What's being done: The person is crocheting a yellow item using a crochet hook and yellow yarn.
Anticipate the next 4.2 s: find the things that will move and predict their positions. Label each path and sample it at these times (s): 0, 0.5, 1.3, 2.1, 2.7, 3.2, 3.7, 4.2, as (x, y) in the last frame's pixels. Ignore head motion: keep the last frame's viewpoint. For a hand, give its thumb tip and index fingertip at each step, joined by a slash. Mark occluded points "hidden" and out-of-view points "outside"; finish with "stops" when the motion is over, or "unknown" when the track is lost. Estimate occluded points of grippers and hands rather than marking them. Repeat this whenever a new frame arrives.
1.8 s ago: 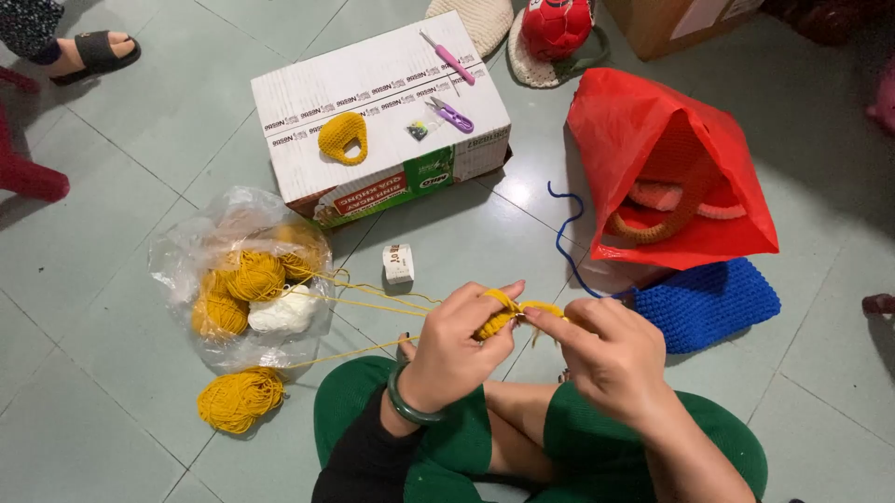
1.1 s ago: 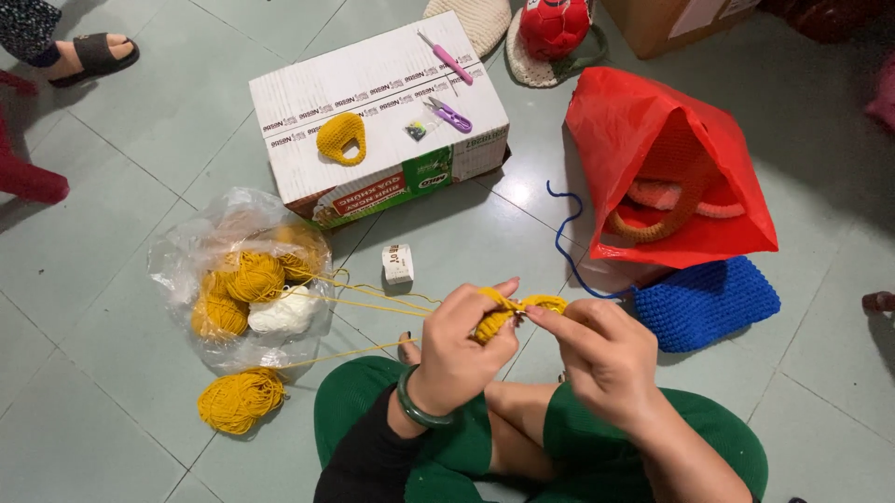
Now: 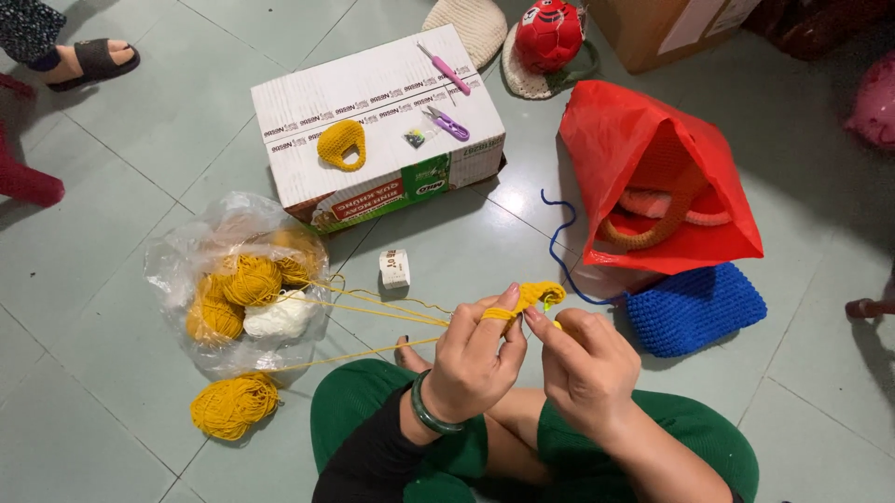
yellow crochet piece in progress: (531, 296) (533, 284) (501, 314) (500, 321) (502, 315) (512, 336) (504, 304) (507, 340)
metal crochet hook with yellow handle: (551, 323) (535, 308) (518, 318) (523, 320) (526, 313) (535, 316) (534, 304) (529, 316)
left hand: (510, 317)/(511, 285) (518, 326)/(516, 273) (493, 323)/(510, 303) (487, 331)/(515, 275) (513, 330)/(528, 283) (511, 331)/(522, 312) (526, 308)/(519, 300) (510, 334)/(499, 326)
right hand: (548, 332)/(532, 311) (540, 324)/(534, 308) (550, 319)/(521, 313) (551, 340)/(522, 316) (554, 335)/(525, 309) (542, 333)/(524, 302) (535, 309)/(537, 289) (532, 318)/(528, 314)

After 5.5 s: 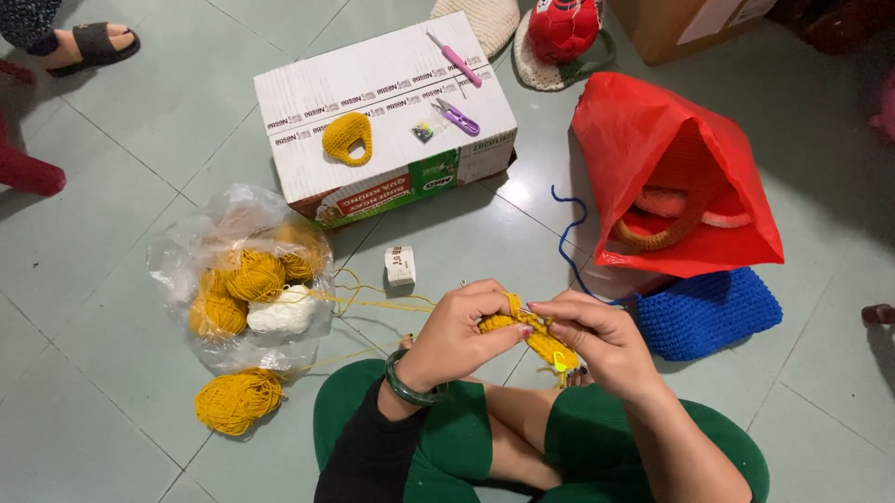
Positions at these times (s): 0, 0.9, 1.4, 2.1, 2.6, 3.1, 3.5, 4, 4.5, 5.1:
yellow crochet piece in progress: (534, 337) (542, 337) (525, 301) (538, 296) (544, 291) (516, 302) (506, 310) (520, 334) (522, 309) (514, 337)
metal crochet hook with yellow handle: (536, 316) (535, 318) (563, 315) (561, 318) (543, 308) (552, 309) (533, 310) (537, 315) (543, 306) (535, 310)
left hand: (524, 330)/(512, 334) (518, 326)/(529, 314) (509, 320)/(522, 279) (516, 315)/(520, 291) (530, 317)/(530, 295) (504, 315)/(512, 280) (504, 310)/(521, 297) (515, 322)/(520, 312) (526, 305)/(542, 287) (511, 327)/(505, 317)
right hand: (549, 326)/(531, 311) (557, 326)/(541, 316) (565, 330)/(536, 303) (559, 332)/(539, 307) (549, 322)/(544, 311) (546, 305)/(530, 301) (559, 313)/(530, 309) (551, 328)/(526, 302) (550, 306)/(545, 288) (543, 312)/(536, 310)

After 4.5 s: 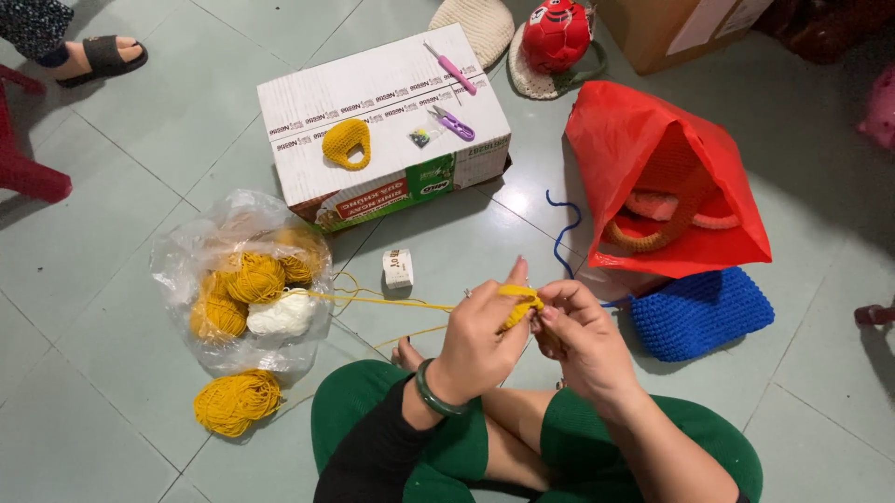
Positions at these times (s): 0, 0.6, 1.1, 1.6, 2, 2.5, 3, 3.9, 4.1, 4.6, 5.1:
yellow crochet piece in progress: (519, 310) (511, 338) (492, 352) (535, 342) (539, 344) (540, 338) (502, 322) (536, 299) (544, 294) (532, 302) (549, 291)
metal crochet hook with yellow handle: (540, 307) (531, 311) (540, 332) (532, 316) (540, 320) (533, 314) (538, 324) (567, 331) (563, 326) (546, 307) (571, 299)
left hand: (523, 306)/(538, 288) (508, 329)/(502, 318) (500, 339)/(510, 324) (522, 335)/(510, 334) (521, 338)/(513, 340) (509, 326)/(522, 319) (502, 334)/(516, 313) (515, 323)/(520, 307) (519, 329)/(521, 304) (526, 342)/(531, 311) (547, 347)/(531, 300)
right hand: (547, 308)/(541, 290) (540, 313)/(533, 311) (556, 323)/(551, 333) (543, 330)/(529, 315) (550, 327)/(536, 300) (552, 326)/(538, 316) (573, 349)/(530, 323) (565, 347)/(541, 316) (558, 344)/(542, 317) (546, 330)/(544, 315) (572, 307)/(560, 295)

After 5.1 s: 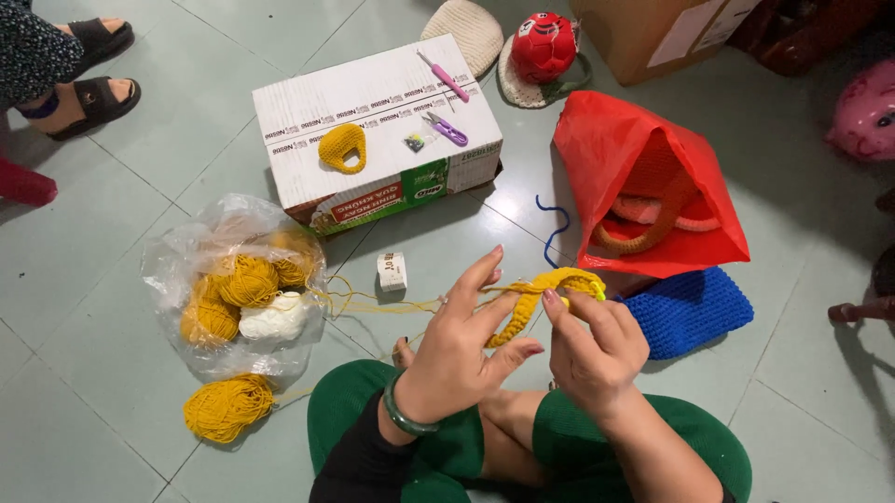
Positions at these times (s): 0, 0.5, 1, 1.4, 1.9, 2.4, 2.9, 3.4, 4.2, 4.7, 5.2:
yellow crochet piece in progress: (538, 292) (540, 296) (535, 302) (527, 295) (531, 297) (520, 303) (508, 331) (516, 340) (507, 319) (504, 348) (494, 356)
metal crochet hook with yellow handle: (559, 299) (554, 314) (545, 320) (547, 317) (541, 318) (544, 320) (528, 329) (528, 320) (527, 312) (522, 315) (527, 325)
left hand: (538, 345)/(522, 300) (544, 338)/(534, 283) (515, 332)/(513, 308) (517, 331)/(519, 277) (505, 337)/(490, 332) (498, 334)/(492, 327) (494, 338)/(500, 338) (502, 330)/(505, 326) (506, 322)/(499, 318) (497, 332)/(488, 324) (492, 338)/(521, 315)
right hand: (561, 308)/(550, 295) (545, 323)/(541, 310) (536, 323)/(529, 314) (539, 325)/(526, 308) (537, 327)/(521, 311) (555, 316)/(517, 314) (555, 330)/(527, 332) (539, 329)/(517, 309) (531, 317)/(535, 303) (532, 316)/(524, 316) (544, 322)/(534, 320)

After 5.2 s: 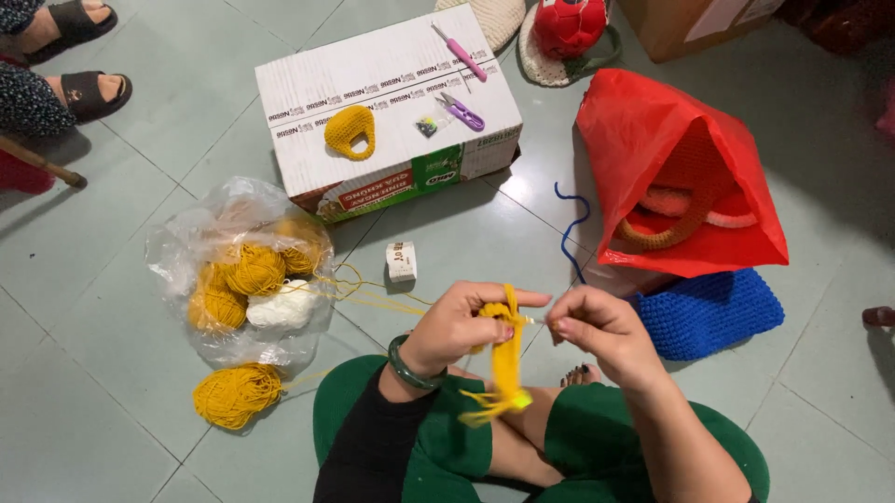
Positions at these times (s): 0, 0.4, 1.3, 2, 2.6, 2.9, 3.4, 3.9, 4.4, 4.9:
yellow crochet piece in progress: (505, 356) (542, 343) (530, 350) (531, 319) (540, 298) (547, 297) (544, 296) (513, 323) (509, 307) (512, 314)
metal crochet hook with yellow handle: (540, 323) (537, 316) (530, 341) (564, 330) (569, 335) (567, 330) (534, 317) (552, 322) (528, 307) (540, 317)
left hand: (503, 337)/(534, 314) (524, 335)/(509, 337) (511, 341)/(521, 331) (513, 339)/(536, 299) (523, 324)/(528, 296) (523, 325)/(531, 294) (520, 335)/(518, 265) (502, 328)/(511, 316) (520, 315)/(526, 302) (520, 320)/(517, 319)
right hand: (558, 321)/(548, 317) (548, 326)/(530, 311) (565, 335)/(537, 339) (576, 355)/(543, 321) (566, 355)/(542, 320) (560, 342)/(547, 319) (548, 318)/(531, 314) (567, 323)/(533, 315) (559, 317)/(530, 305) (549, 325)/(528, 300)

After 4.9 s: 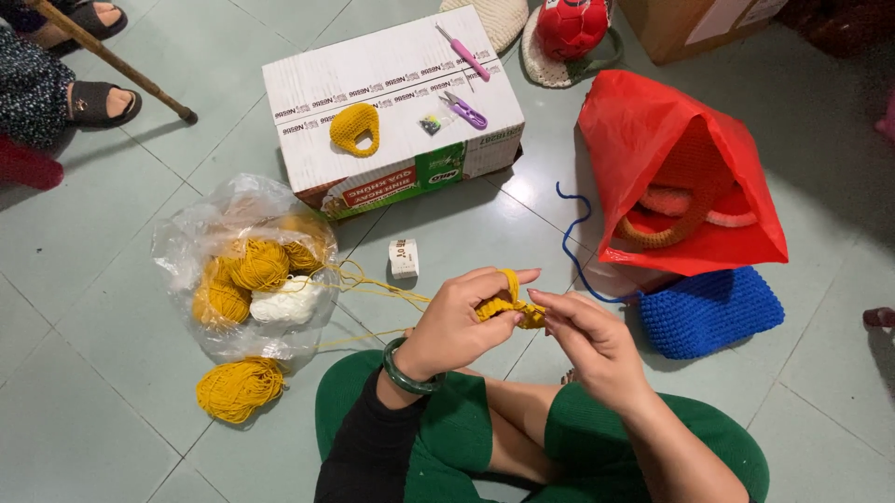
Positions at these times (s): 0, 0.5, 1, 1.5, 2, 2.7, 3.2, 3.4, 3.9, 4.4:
yellow crochet piece in progress: (512, 309) (518, 292) (520, 336) (495, 357) (535, 339) (541, 338) (520, 330) (514, 318) (549, 298) (545, 290)
metal crochet hook with yellow handle: (540, 312) (533, 291) (537, 309) (541, 325) (539, 314) (537, 311) (524, 323) (528, 317) (568, 327) (567, 324)
left hand: (519, 314)/(516, 313) (526, 307)/(524, 290) (515, 328)/(520, 251) (502, 337)/(541, 278) (523, 328)/(519, 322) (518, 322)/(528, 312) (511, 327)/(521, 314) (512, 321)/(519, 310) (512, 326)/(524, 293) (517, 313)/(524, 289)
right hand: (548, 320)/(528, 295) (547, 309)/(540, 293) (546, 311)/(539, 308) (558, 319)/(551, 323) (545, 323)/(532, 295) (549, 323)/(538, 309) (561, 323)/(531, 320) (566, 329)/(534, 316) (567, 343)/(539, 311) (560, 338)/(543, 313)

